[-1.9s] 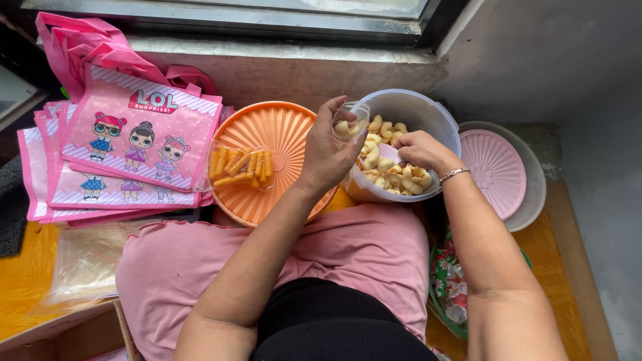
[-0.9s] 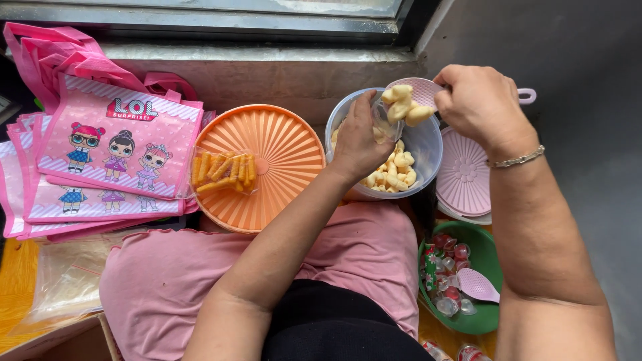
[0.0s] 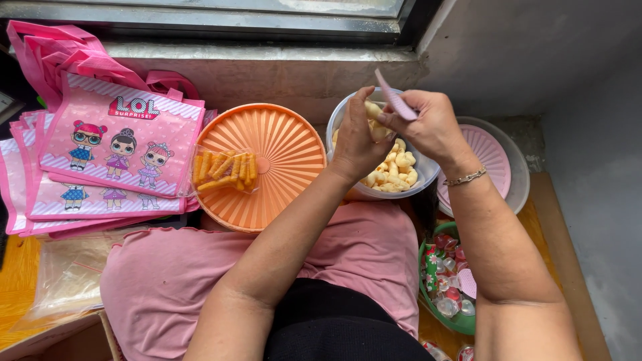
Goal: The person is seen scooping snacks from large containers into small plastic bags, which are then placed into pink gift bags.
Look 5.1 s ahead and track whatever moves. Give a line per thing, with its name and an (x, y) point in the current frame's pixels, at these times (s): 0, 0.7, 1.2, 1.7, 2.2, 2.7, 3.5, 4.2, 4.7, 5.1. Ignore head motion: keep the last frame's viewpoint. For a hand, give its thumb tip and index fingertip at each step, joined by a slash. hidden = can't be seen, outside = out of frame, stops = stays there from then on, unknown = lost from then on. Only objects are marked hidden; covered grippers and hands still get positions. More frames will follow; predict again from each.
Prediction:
clear zip bag of pale puffs: (379, 122) (373, 125) (373, 151) (352, 155) (287, 172) (294, 168) (300, 187) (293, 177) (289, 178) (296, 181)
pink rice paddle: (398, 102) (400, 112) (400, 147) (394, 129) (306, 151) (310, 132) (306, 163) (313, 153) (310, 153) (318, 144)
left hand: (392, 132)/(370, 85) (399, 152)/(344, 75) (370, 168)/(348, 116) (361, 138)/(365, 122) (298, 175)/(274, 128) (317, 190)/(304, 144) (317, 192)/(310, 163) (302, 178)/(304, 159) (288, 155)/(298, 152) (290, 153)/(292, 151)
right hand: (376, 119)/(382, 112) (395, 121)/(394, 116) (396, 155)/(392, 151) (381, 142)/(379, 142) (306, 159)/(304, 148) (308, 149)/(308, 151) (313, 169)/(321, 159) (308, 159)/(307, 153) (294, 164)/(300, 149) (310, 153)/(320, 157)

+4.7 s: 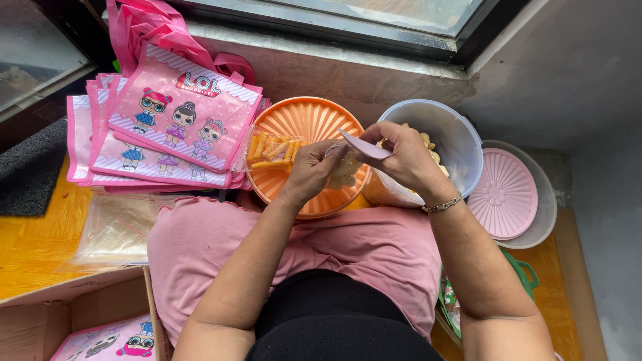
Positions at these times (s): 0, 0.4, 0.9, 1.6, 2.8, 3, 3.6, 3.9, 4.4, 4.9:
clear zip bag of pale puffs: (343, 168) (348, 172) (334, 161) (334, 166) (329, 178) (334, 179) (321, 178) (318, 178) (309, 179) (316, 168)
pink rice paddle: (368, 147) (375, 141) (449, 158) (488, 207) (543, 165) (496, 172) (427, 203) (478, 147) (409, 113) (426, 146)
round pink ribbed lid: (500, 194) (500, 194) (500, 194) (505, 186) (531, 146) (503, 129) (425, 146) stops
left hand: (346, 147)/(355, 145) (348, 146)/(350, 144) (317, 131)/(319, 135) (319, 138)/(321, 143) (312, 152)/(316, 152) (322, 150)/(323, 156) (305, 151)/(307, 155) (302, 152)/(304, 156) (290, 154)/(293, 157) (302, 149)/(303, 156)
right hand: (352, 156)/(359, 143) (366, 148)/(374, 154) (456, 168)/(462, 154) (472, 214)/(500, 209) (536, 177)/(540, 181) (494, 168)/(496, 169) (439, 212)/(429, 194) (461, 148)/(469, 153) (423, 116)/(426, 119) (432, 159)/(444, 134)

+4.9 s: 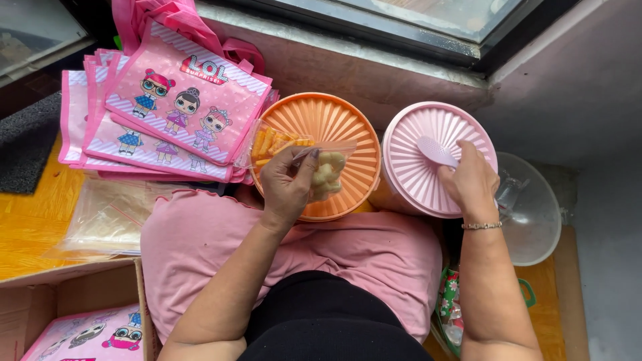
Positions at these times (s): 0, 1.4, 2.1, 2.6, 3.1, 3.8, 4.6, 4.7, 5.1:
clear zip bag of pale puffs: (327, 171) (344, 197) (337, 205) (348, 203) (345, 209) (347, 210) (339, 206) (339, 205) (334, 208)
pink rice paddle: (439, 153) (447, 177) stops
left hand: (314, 150)/(314, 158) (337, 189)/(336, 190) (333, 196)/(329, 197) (346, 197)/(343, 199) (345, 201)/(341, 202) (348, 199)/(343, 203) (336, 197)/(333, 200) stops
right hand: (445, 169)/(460, 143) (356, 195)/(364, 185) (362, 194)/(367, 193) (355, 200)/(363, 189) (365, 202)/(369, 203) (358, 201)/(362, 202) (352, 202)/(357, 198) (343, 212)/(348, 193) (336, 196)/(342, 202)

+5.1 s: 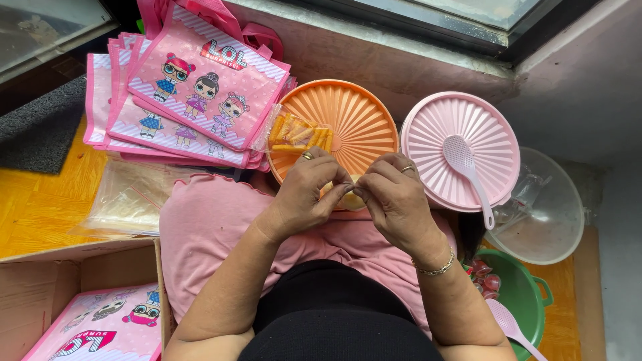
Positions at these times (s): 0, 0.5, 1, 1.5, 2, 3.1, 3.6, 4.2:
clear zip bag of pale puffs: (351, 197) (360, 193) (376, 195) (356, 197) (347, 195) (325, 175) (317, 173) (317, 173)
left hand: (354, 184)/(348, 187) (350, 180)/(344, 183) (375, 201)/(373, 183) (352, 188)/(341, 185) (335, 189)/(321, 189) (290, 180)/(286, 187) (241, 167)/(236, 167) (198, 184)/(188, 185)
right hand: (353, 185)/(359, 191) (384, 185)/(391, 188) (380, 191)/(387, 195) (381, 191)/(389, 199) (376, 193)/(386, 199) (352, 186)/(372, 151) (368, 189)/(374, 177) (399, 216)/(399, 213)

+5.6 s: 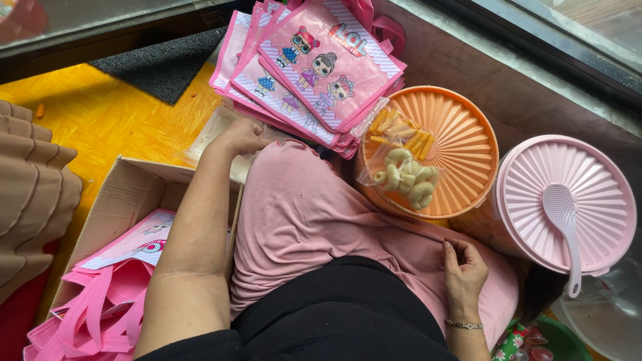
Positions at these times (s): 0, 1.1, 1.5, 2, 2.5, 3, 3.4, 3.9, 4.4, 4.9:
small clear zip bag: hidden (451, 255) (445, 298) (475, 304) (487, 299) (495, 294) (497, 274) (492, 286) (469, 210) (474, 181)
left hand: (280, 147)/(250, 140) (452, 267)/(441, 259) (472, 297)/(472, 283) (487, 302)/(474, 286) (467, 291)/(446, 277) (456, 270)/(460, 270) (451, 260)/(460, 239) (450, 307)/(503, 265) (481, 225)/(487, 185) (501, 201)/(492, 152)
right hand: (447, 243)/(446, 241) (460, 264)/(448, 256) (496, 278)/(488, 302) (505, 302)/(515, 307) (531, 324)/(537, 337) (550, 322)/(535, 335) (541, 303)/(535, 323) (478, 301)/(490, 314) outside outside

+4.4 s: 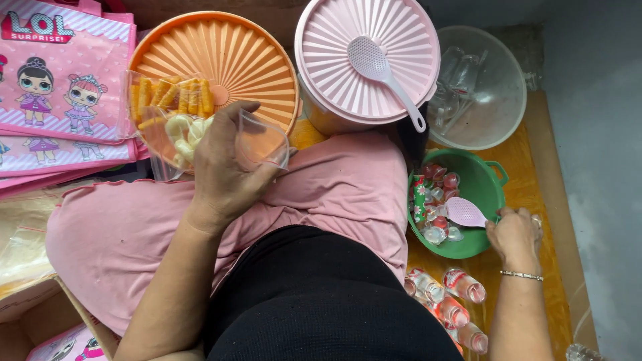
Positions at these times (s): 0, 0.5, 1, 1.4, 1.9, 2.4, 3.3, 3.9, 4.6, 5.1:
small clear zip bag: (260, 143) (220, 121) (227, 125) (234, 129) (233, 131) (234, 130) (231, 132) (236, 130) (286, 101) (288, 97)
pink rice paddle: (473, 216) (491, 204) (468, 213) (441, 201) (450, 198) (452, 194) (443, 191) (450, 198) (418, 131) (327, 76)
scoop of small jelly cups: hidden hidden hidden hidden hidden hidden (438, 179) (445, 191) (406, 132) (307, 85)
left hand: (285, 147)/(252, 108) (266, 119)/(208, 78) (267, 123)/(221, 92) (265, 126)/(230, 99) (254, 131)/(230, 102) (261, 128)/(231, 107) (258, 123)/(233, 104) (258, 124)/(235, 107) (296, 120)/(274, 86) (303, 120)/(277, 75)
right hand: (489, 221)/(499, 213) (502, 223)/(501, 218) (484, 220)/(480, 231) (447, 204)/(446, 200) (462, 211)/(455, 211) (465, 211)/(461, 210) (454, 203)/(449, 201) (465, 213)/(461, 210) (448, 137)/(433, 139) (362, 72)/(363, 76)

